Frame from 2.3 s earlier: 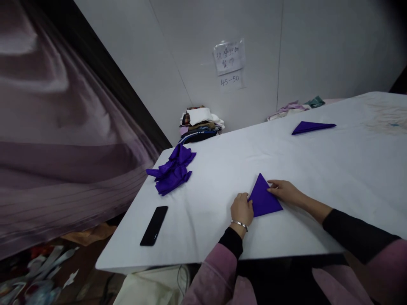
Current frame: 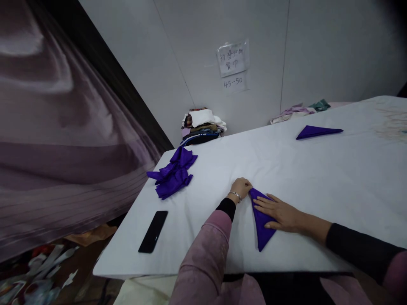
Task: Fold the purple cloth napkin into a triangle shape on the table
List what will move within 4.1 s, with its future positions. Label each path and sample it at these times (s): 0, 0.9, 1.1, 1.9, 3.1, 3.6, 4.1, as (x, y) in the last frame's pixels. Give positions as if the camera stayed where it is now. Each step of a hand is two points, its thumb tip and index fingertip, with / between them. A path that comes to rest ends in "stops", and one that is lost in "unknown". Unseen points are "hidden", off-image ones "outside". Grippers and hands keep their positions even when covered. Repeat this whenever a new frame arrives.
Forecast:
purple triangular folded cloth napkin: (263, 219) (266, 219) (264, 218) (243, 198) (247, 200) (247, 199) (248, 195)
left hand: (251, 187)/(252, 187) (259, 195)/(262, 192) (253, 192)/(256, 192) (225, 206)/(222, 201) (228, 209)/(233, 207) (228, 212)/(240, 199) (237, 214)/(248, 205)
right hand: (266, 227)/(253, 208) (281, 209)/(276, 198) (281, 212)/(273, 200) (261, 194)/(259, 189) (277, 205)/(270, 202) (278, 203)/(276, 206) (248, 231)/(243, 205)

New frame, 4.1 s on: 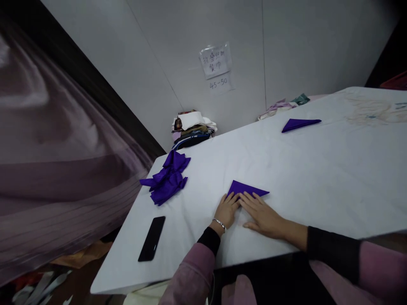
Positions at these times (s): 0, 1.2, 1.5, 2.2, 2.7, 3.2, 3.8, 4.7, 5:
left hand: (234, 210)/(244, 200) (228, 217)/(230, 203) (241, 203)/(234, 193) (247, 204)/(238, 189) (246, 205)/(234, 188) (244, 208)/(230, 193) (227, 217)/(226, 206) (227, 212)/(228, 207) (224, 211)/(228, 209)

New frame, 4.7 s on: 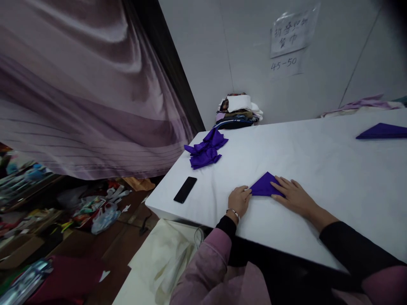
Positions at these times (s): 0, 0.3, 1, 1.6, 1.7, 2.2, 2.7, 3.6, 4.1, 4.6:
purple triangular folded cloth napkin: (267, 186) (267, 186) (267, 186) (267, 186) (267, 187) (267, 186) (268, 186) (265, 188) (272, 198) (307, 198)
left hand: (250, 194)/(252, 191) (248, 193)/(251, 193) (250, 197)/(251, 191) (247, 195)/(248, 191) (247, 196)/(250, 191) (262, 201)/(263, 189) (277, 205)/(265, 186) (254, 189)/(253, 189) (261, 193)/(253, 191) (289, 193)/(285, 181)

